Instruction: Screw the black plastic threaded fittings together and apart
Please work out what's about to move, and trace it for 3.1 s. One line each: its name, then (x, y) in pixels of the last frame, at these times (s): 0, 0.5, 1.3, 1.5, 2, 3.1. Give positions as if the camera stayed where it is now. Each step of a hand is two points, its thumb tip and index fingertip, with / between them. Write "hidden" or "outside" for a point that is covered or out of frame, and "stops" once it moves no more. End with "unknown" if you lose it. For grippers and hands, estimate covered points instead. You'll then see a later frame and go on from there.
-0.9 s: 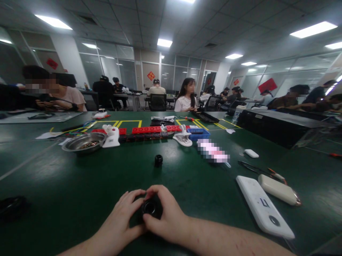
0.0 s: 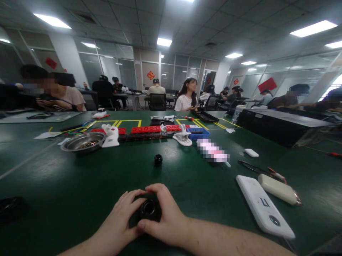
right hand: (142, 226)/(146, 191) (149, 214)/(148, 187) (144, 217)/(144, 195) (144, 222)/(143, 195) (142, 221)/(144, 194) (144, 216)/(146, 193)

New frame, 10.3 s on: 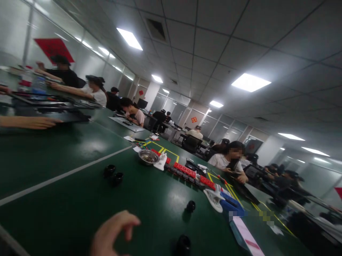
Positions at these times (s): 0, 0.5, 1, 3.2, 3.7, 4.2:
left hand: (158, 241)/(157, 225) (180, 220)/(181, 209) outside/(181, 226) unknown

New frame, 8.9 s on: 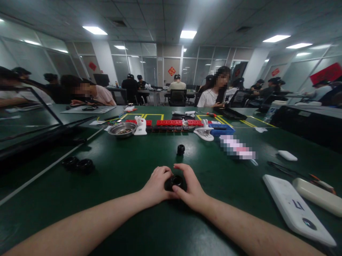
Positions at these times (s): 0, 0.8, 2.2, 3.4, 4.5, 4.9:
left hand: (177, 194)/(174, 180) (173, 186)/(171, 175) (173, 190)/(173, 176) (173, 191)/(173, 175) stops
right hand: (174, 186)/(174, 168) (174, 180)/(169, 169) (169, 182)/(173, 172) (174, 183)/(171, 166) (171, 185)/(171, 169) (175, 188)/(168, 172)

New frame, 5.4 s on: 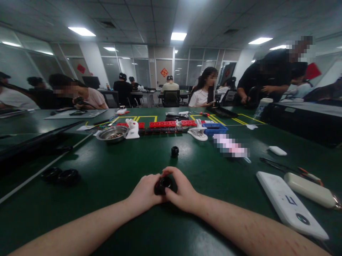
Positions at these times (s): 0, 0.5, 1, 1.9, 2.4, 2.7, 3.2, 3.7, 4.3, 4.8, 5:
large black plastic threaded fitting: (165, 186) (148, 191) (24, 221) (27, 202) stops
small black plastic threaded fitting: (175, 151) (175, 151) (175, 151) (172, 161) (166, 177) (167, 178) stops
left hand: (168, 196)/(164, 186) (155, 201)/(149, 193) (45, 216)/(30, 222) (153, 208)/(152, 184) (173, 185)/(170, 175) (170, 185)/(169, 173) (172, 188)/(168, 174) (171, 187)/(171, 177) (169, 185)/(168, 178) (168, 186)/(168, 177) (171, 188)/(168, 180)
right hand: (168, 190)/(164, 172) (170, 175)/(169, 162) (171, 173)/(171, 159) (170, 161)/(166, 157) (166, 172)/(164, 167) (169, 181)/(163, 167) (172, 179)/(163, 166) (171, 179)/(165, 167) (170, 179)/(166, 165) (167, 179)/(164, 165) (167, 178)/(170, 165)

